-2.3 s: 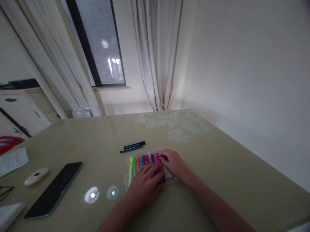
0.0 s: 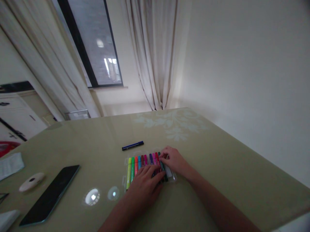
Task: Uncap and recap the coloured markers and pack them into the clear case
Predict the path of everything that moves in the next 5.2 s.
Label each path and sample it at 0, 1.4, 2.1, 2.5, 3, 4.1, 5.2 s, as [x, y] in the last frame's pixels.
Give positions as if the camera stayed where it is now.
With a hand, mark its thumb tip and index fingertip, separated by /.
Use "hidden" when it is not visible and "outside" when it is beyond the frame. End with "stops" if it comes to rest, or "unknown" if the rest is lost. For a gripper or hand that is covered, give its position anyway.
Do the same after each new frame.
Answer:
black marker: [133, 146] [160, 158] [166, 167] [166, 168] [166, 166] [165, 164] [165, 164]
dark blue marker: [133, 144] [133, 144] [133, 144] [133, 144] [133, 144] [130, 149] [169, 164]
left hand: [159, 183]/[166, 174] [152, 166]/[154, 166] [160, 183]/[166, 170] [159, 182]/[168, 172] [156, 183]/[170, 173] [121, 154]/[123, 153] [166, 182]/[173, 174]
right hand: [161, 158]/[159, 159] [160, 146]/[160, 143] [160, 151]/[158, 150] [161, 155]/[161, 157] [163, 152]/[160, 152] [162, 154]/[160, 154] [165, 154]/[163, 152]

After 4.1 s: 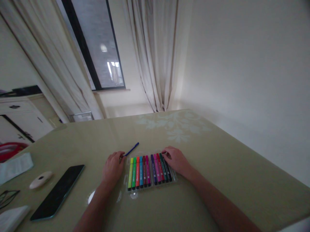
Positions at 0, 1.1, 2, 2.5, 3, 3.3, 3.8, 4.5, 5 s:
clear plastic marker case: [151, 170] [151, 170] [148, 169] [150, 161] [150, 165] [152, 162] [152, 162] [152, 161] [152, 164]
yellow marker: [130, 174] [130, 174] [142, 163] [148, 158] [149, 164] [151, 160] [151, 159] [150, 159] [151, 162]
dark blue marker: [132, 150] [169, 165] [167, 166] [151, 160] [150, 166] hidden hidden hidden [154, 165]
left hand: [123, 155]/[125, 154] [167, 183]/[175, 175] [130, 157]/[127, 162] [154, 170]/[150, 154] [150, 172]/[152, 155] stops
right hand: [164, 155]/[162, 156] [167, 156]/[165, 153] [165, 151]/[164, 153] [156, 152]/[154, 148] [159, 159]/[153, 151] [155, 170]/[147, 166] [156, 173]/[147, 166] [156, 174]/[146, 166] [160, 158]/[157, 145]

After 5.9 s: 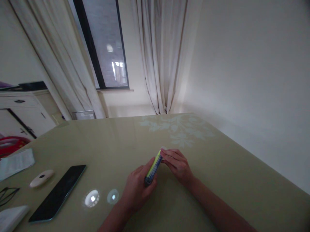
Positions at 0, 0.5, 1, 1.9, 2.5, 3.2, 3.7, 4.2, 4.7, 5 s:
clear plastic marker case: [154, 168] [161, 164] [164, 167] [164, 169] [166, 165] [202, 144] [205, 146] [205, 146] [205, 146] [195, 147]
yellow marker: [153, 166] [166, 162] hidden hidden hidden hidden hidden hidden hidden hidden
left hand: [154, 175]/[156, 156] [159, 183]/[160, 162] [159, 185]/[156, 162] unknown
right hand: [163, 160]/[160, 152] [171, 151]/[165, 147] [170, 153]/[166, 150] [166, 171]/[164, 160] [161, 169]/[159, 158] [199, 148]/[195, 141] [190, 152]/[190, 155] [188, 153]/[192, 161] [204, 142]/[211, 141] [192, 146]/[197, 144]

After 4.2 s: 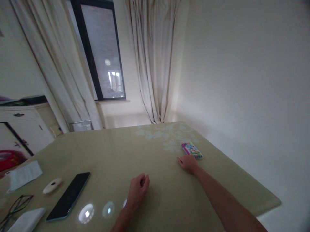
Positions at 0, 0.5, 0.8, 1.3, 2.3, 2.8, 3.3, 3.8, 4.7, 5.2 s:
clear plastic marker case: [192, 151] [191, 151] [184, 153] [148, 164] [151, 161] [151, 162] [149, 162] [148, 163] [151, 165] [165, 166]
yellow marker: hidden hidden hidden hidden [150, 165] [151, 166] [149, 167] [149, 168] [139, 164] [153, 176]
light green marker: hidden hidden hidden hidden hidden hidden hidden hidden [142, 163] [155, 172]
orange marker: hidden hidden hidden hidden hidden hidden hidden hidden [143, 155] [155, 162]
light blue marker: hidden hidden hidden hidden hidden hidden hidden hidden [145, 156] [157, 161]
dark red-brown marker: hidden hidden hidden hidden hidden hidden hidden hidden [147, 168] [163, 171]
magenta marker: hidden hidden hidden hidden hidden hidden hidden hidden [149, 169] [165, 170]
purple marker: hidden hidden hidden hidden hidden hidden hidden hidden [153, 169] [169, 169]
pink marker: hidden hidden hidden hidden hidden hidden hidden hidden [154, 165] [161, 165]
red marker: hidden hidden hidden hidden hidden hidden hidden hidden [156, 166] [164, 166]
dark green marker: hidden hidden hidden hidden hidden hidden hidden hidden [158, 166] [166, 166]
black marker: hidden hidden hidden hidden hidden hidden hidden hidden [160, 164] [168, 165]
dark blue marker: hidden hidden hidden hidden hidden hidden [149, 162] [149, 163] [163, 164] [171, 164]
left hand: [148, 175]/[143, 186] [148, 165]/[141, 175] [148, 164]/[145, 173] [154, 175]/[149, 162] [145, 175]/[148, 165] [148, 177]/[150, 165] [148, 173]/[148, 165] [149, 174]/[149, 165] [141, 166]/[139, 160] [156, 189]/[153, 172]
right hand: [178, 158]/[182, 165] [191, 148]/[197, 146] [182, 151]/[186, 150] [153, 163]/[153, 161] [154, 168]/[148, 162] [152, 169]/[147, 165] [162, 158]/[158, 152] [161, 158]/[157, 156] [168, 155]/[168, 150] [168, 156]/[164, 156]

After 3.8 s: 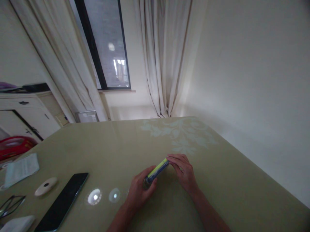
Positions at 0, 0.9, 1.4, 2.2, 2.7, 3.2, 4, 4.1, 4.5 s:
clear plastic marker case: [156, 171] [159, 173] [177, 175] [184, 179] stops
yellow marker: [156, 169] [144, 164] [160, 177] [169, 182] [164, 178] [150, 176] [128, 173] stops
light green marker: hidden [147, 165] [163, 177] [172, 184] [168, 181] [133, 165] [133, 176] stops
orange marker: hidden [151, 168] [167, 177] [174, 184] [174, 184] [174, 184] [172, 182] [173, 182] [178, 182]
light blue marker: hidden [153, 170] [170, 176] [178, 184] [178, 184] [178, 184] [179, 189] [178, 186] [185, 187]
dark red-brown marker: hidden [154, 172] [173, 176] hidden hidden hidden hidden hidden hidden
magenta marker: hidden [157, 173] [177, 175] hidden hidden hidden hidden hidden hidden
purple marker: hidden [162, 175] [181, 175] hidden hidden hidden hidden hidden hidden
pink marker: hidden [163, 175] [173, 176] [190, 178] stops
red marker: hidden [166, 175] [176, 176] [193, 177] stops
dark green marker: hidden [169, 174] [179, 175] [196, 177] stops
black marker: hidden [172, 174] [182, 175] [199, 177] stops
dark blue marker: [158, 172] [176, 174] [186, 175] [203, 177] stops
left hand: [156, 180]/[156, 168] [146, 168]/[145, 160] [163, 196]/[160, 175] [167, 201]/[162, 177] [166, 192]/[162, 172] [128, 174]/[132, 168] [167, 200]/[169, 186] stops
right hand: [171, 162]/[166, 159] [178, 157]/[178, 151] [178, 158]/[174, 157] [167, 160]/[166, 165] [171, 158]/[172, 168] [172, 159]/[169, 161] [165, 164]/[166, 164] [167, 162]/[167, 163] [176, 154]/[179, 166]

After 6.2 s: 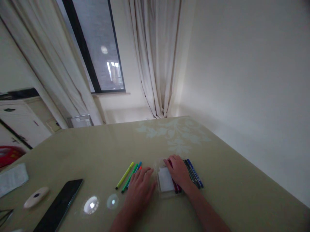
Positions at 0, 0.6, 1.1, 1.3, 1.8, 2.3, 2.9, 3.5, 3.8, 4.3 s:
yellow marker: [125, 175] [125, 175] [125, 175] [125, 175] [128, 168] [118, 172] stops
light green marker: [130, 178] [130, 178] [130, 178] [130, 178] [133, 165] [120, 173] stops
orange marker: [140, 169] [123, 178] stops
light blue marker: [139, 167] [139, 167] [139, 167] [139, 167] [136, 163] [124, 171] stops
dark red-brown marker: [176, 187] [176, 183] [160, 178] [152, 170] [138, 166] [127, 175] stops
magenta marker: [179, 187] [178, 184] [162, 180] [154, 172] [141, 166] [128, 177] stops
purple marker: [182, 179] [182, 179] [182, 179] [182, 179] [182, 179] [182, 179] [184, 185] [170, 175] [160, 173] [143, 168]
pink marker: [184, 175] [184, 175] [184, 175] hidden hidden hidden [187, 185] [177, 181] [159, 183] [144, 166]
left hand: [151, 182]/[153, 171] [165, 199]/[164, 182] [158, 185]/[158, 172] [146, 180]/[152, 168] [135, 175]/[140, 166] [163, 199]/[164, 180] [163, 198]/[166, 182] [167, 201]/[163, 175] [157, 187]/[159, 173] [135, 179]/[142, 163]
right hand: [165, 159]/[167, 164] [167, 155]/[171, 164] [158, 163]/[161, 173] [165, 158]/[163, 165] [172, 156]/[174, 164] [171, 156]/[173, 163] [173, 152]/[176, 161] [176, 151]/[177, 163] [161, 161]/[163, 170] [177, 152]/[175, 158]

